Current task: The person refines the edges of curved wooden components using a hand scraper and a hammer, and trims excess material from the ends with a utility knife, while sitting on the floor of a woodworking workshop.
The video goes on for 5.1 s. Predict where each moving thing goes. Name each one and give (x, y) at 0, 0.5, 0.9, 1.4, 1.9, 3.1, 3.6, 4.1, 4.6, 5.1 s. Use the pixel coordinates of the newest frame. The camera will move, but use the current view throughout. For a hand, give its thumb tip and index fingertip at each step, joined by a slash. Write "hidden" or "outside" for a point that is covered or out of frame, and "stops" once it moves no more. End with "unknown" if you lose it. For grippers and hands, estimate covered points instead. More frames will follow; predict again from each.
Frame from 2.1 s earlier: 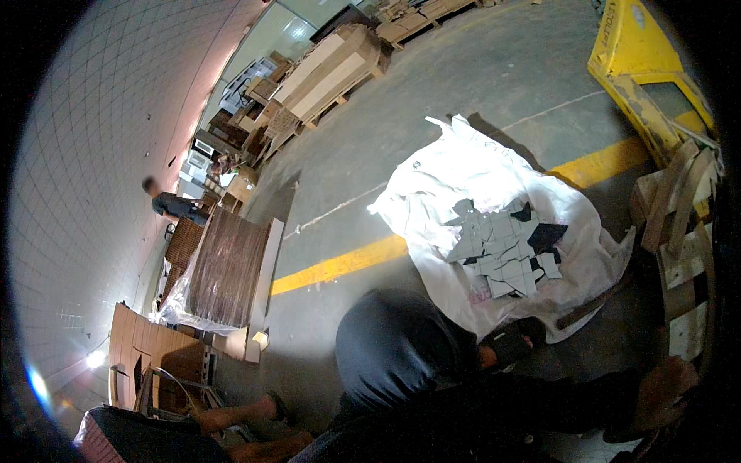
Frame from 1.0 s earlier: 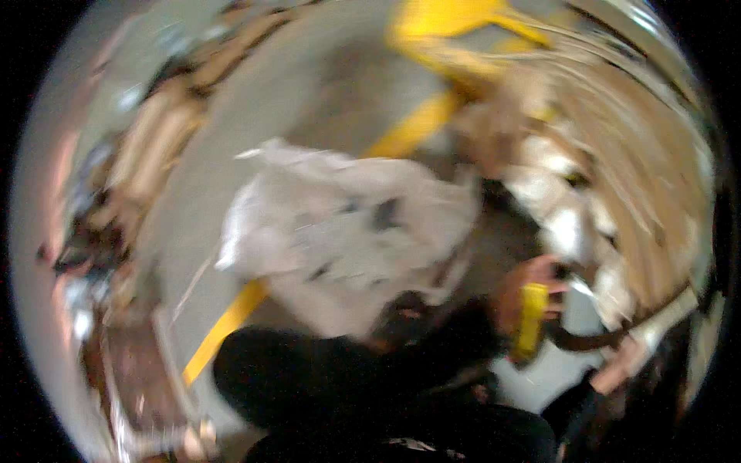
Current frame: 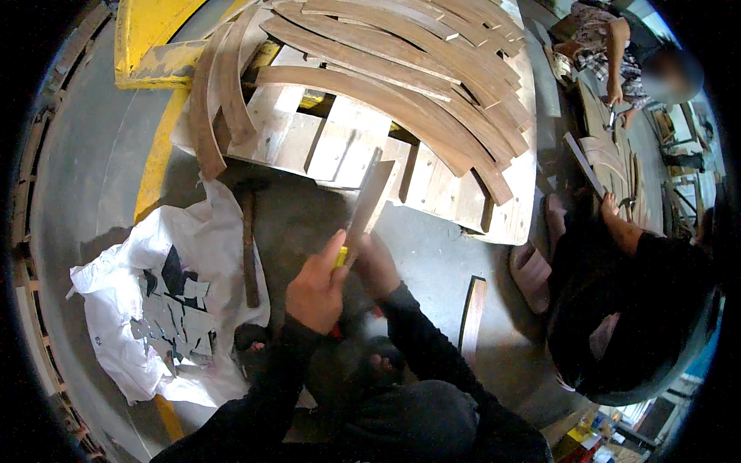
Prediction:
yellow-handled file scraper: (346, 242) (365, 226) (346, 220) (350, 220) (367, 204) (378, 250) (450, 303) (367, 276) (316, 280) (316, 280)
red and black utility knife: (354, 324) (354, 324) (354, 324) (354, 324) (354, 324) (354, 324) (354, 324) (354, 324) (373, 299) (528, 397)
curved wooden slat: (366, 220) (373, 214) (365, 212) (366, 224) (370, 211) (375, 224) (477, 267) (519, 327) (528, 338) (516, 350)
left hand: (344, 268)/(341, 232) (358, 250)/(357, 212) (345, 251)/(351, 205) (346, 245)/(347, 201) (364, 240)/(365, 202) (367, 284)/(367, 242) (411, 326)/(438, 285) (347, 286)/(357, 266) (370, 315)/(362, 293) (502, 415)/(541, 377)
right hand: (363, 236)/(347, 229) (356, 236)/(345, 225) (344, 238)/(344, 228) (355, 242)/(347, 229) (341, 251)/(345, 229) (369, 242)/(353, 233) (463, 299)/(473, 234) (615, 366)/(608, 305) (625, 362)/(615, 328) (612, 387)/(605, 357)

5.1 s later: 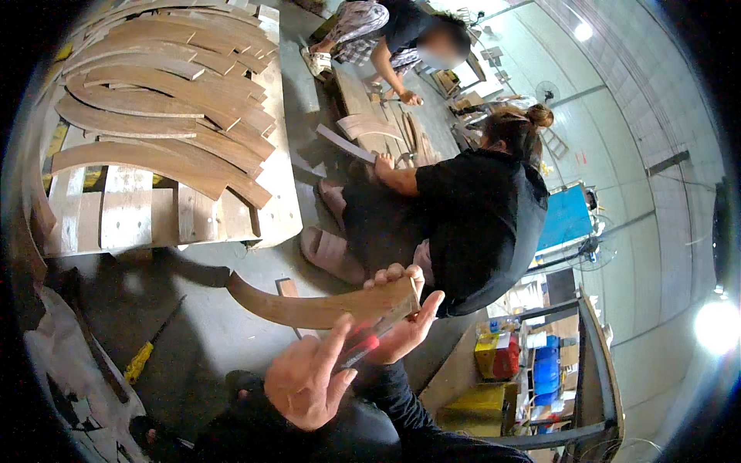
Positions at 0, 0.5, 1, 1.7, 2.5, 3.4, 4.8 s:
red and black utility knife: (366, 343) (368, 336) (368, 331) (319, 331) (346, 351) (342, 343) (168, 347)
curved wooden slat: (318, 313) (318, 310) (324, 303) (334, 297) (306, 314) (308, 316) (278, 312)
left hand: (349, 368)/(346, 318) (356, 370)/(361, 323) (359, 359)/(350, 308) (313, 343)/(301, 290) (346, 366)/(345, 335) (343, 372)/(347, 336) (109, 338)/(89, 331)
right hand: (438, 290)/(409, 273) (427, 288)/(411, 270) (421, 281)/(400, 266) (371, 275)/(351, 252) (402, 292)/(389, 270) (402, 300)/(394, 277) (393, 232)/(363, 218)

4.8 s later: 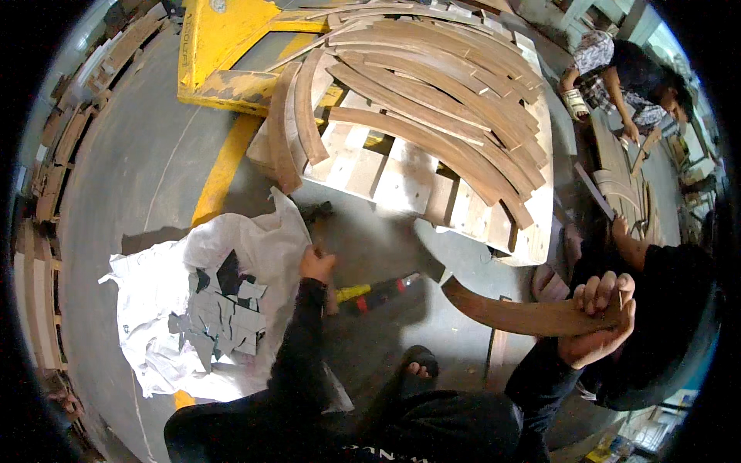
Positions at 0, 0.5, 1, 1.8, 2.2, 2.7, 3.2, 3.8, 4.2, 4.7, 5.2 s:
yellow-handled file scraper: (366, 288) (366, 288) (366, 288) (366, 288) (366, 288) (363, 288) (362, 288) (355, 252) (459, 293) (402, 253) (437, 279)
wooden-handled hammer: (321, 257) (450, 293) (535, 350) (545, 368) (562, 344) (410, 259) (358, 294) stops
curved wooden slat: (527, 319) (562, 315) (595, 309) (559, 319) (564, 316) (554, 313) (485, 273) (439, 289) (435, 269) (434, 279) (447, 281)
left hand: (329, 258)/(312, 243) (472, 306)/(465, 279) (533, 335)/(524, 298) (515, 363)/(522, 323) (514, 346)/(525, 317) (397, 247)/(390, 244) (341, 292)/(341, 273) (362, 278)/(354, 267) (427, 280)/(419, 265) (379, 267)/(373, 257) (414, 280)/(407, 275)

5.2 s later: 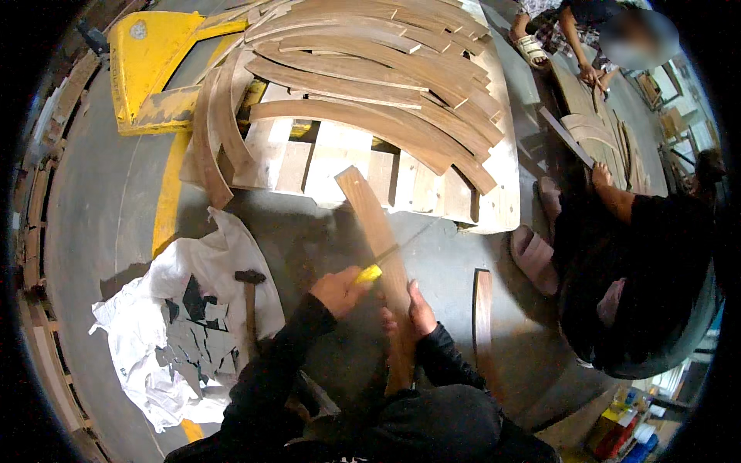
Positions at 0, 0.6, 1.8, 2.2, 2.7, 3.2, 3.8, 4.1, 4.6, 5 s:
yellow-handled file scraper: (379, 266) (280, 206) (408, 295) (262, 192) (352, 267) (274, 220) (268, 275) (297, 266) stops
curved wooden slat: (390, 266) (385, 272) (396, 270) (393, 271) (393, 274) (401, 271) (390, 243) (361, 234) (339, 251) (338, 249)
left hand: (353, 274)/(346, 269) (287, 234)/(278, 226) (380, 302)/(371, 293) (266, 216)/(258, 213) (343, 284)/(332, 274) (276, 237)/(281, 236) (278, 285)/(268, 281) (361, 286)/(365, 267) (370, 288)/(371, 267) (366, 291)/(368, 268)
right hand: (411, 279)/(373, 298) (411, 278)/(377, 290) (419, 280)/(387, 292) (415, 283)/(384, 298) (420, 282)/(385, 295) (414, 318)/(401, 303) (398, 310)/(397, 280) (405, 315)/(412, 277) (417, 326)/(435, 288) (427, 321)/(437, 294)

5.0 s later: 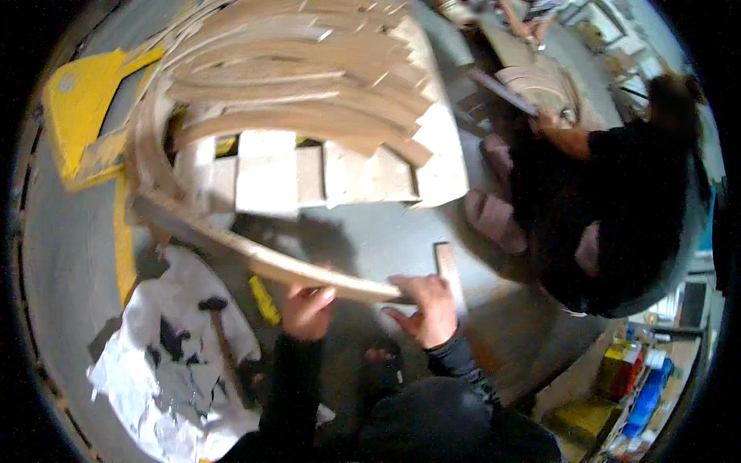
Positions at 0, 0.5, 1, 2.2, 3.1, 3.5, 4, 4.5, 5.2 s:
curved wooden slat: (272, 264) (262, 233) (423, 180) (507, 134) (552, 96) hidden hidden hidden hidden
left hand: (320, 295)/(317, 271) (303, 285)/(297, 259) (307, 277)/(308, 258) (323, 286)/(324, 268) (323, 285)/(323, 270) (321, 286)/(320, 270) (331, 283)/(331, 269) (323, 281)/(325, 267) (311, 279)/(312, 266)
right hand: (390, 311)/(393, 282) (368, 327)/(365, 313) (419, 266)/(407, 264) (498, 165)/(487, 170) (533, 146)/(526, 144) (520, 151)/(519, 147) (561, 145)/(578, 127) (553, 144)/(572, 139) (511, 164)/(524, 163)

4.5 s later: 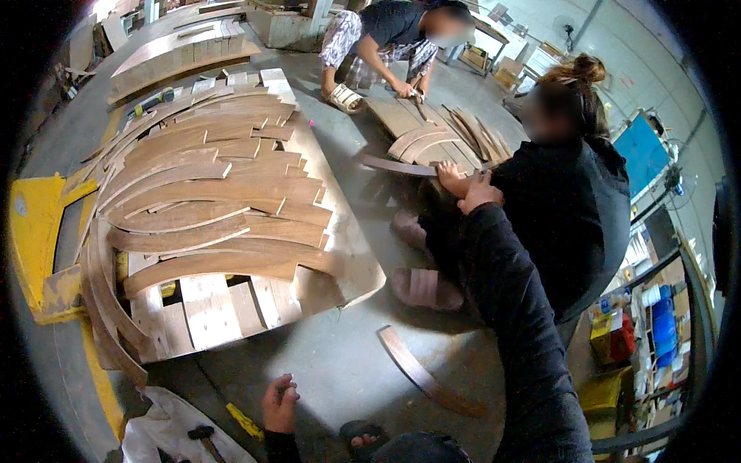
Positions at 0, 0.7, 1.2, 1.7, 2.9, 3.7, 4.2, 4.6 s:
yellow-handled file scraper: (229, 405) (229, 405) (229, 405) (229, 406) (212, 428) stops
curved wooden slat: (208, 263) (208, 263) (208, 263) (208, 263) (181, 274) (258, 353) (278, 375) (295, 379)
left hand: (290, 391)/(288, 379) (279, 392)/(276, 381) (233, 400)/(224, 391) (243, 418)/(222, 410) (235, 450)/(214, 444) (291, 372)/(280, 358) (257, 378)/(256, 371) (258, 383)/(256, 373)
right hand: (456, 205)/(472, 191) (423, 239)/(435, 232) (363, 370)/(363, 356) (389, 309)/(393, 290) (254, 294)/(252, 254) (352, 403)/(357, 371) (376, 408)/(368, 401) (379, 398)/(374, 389)

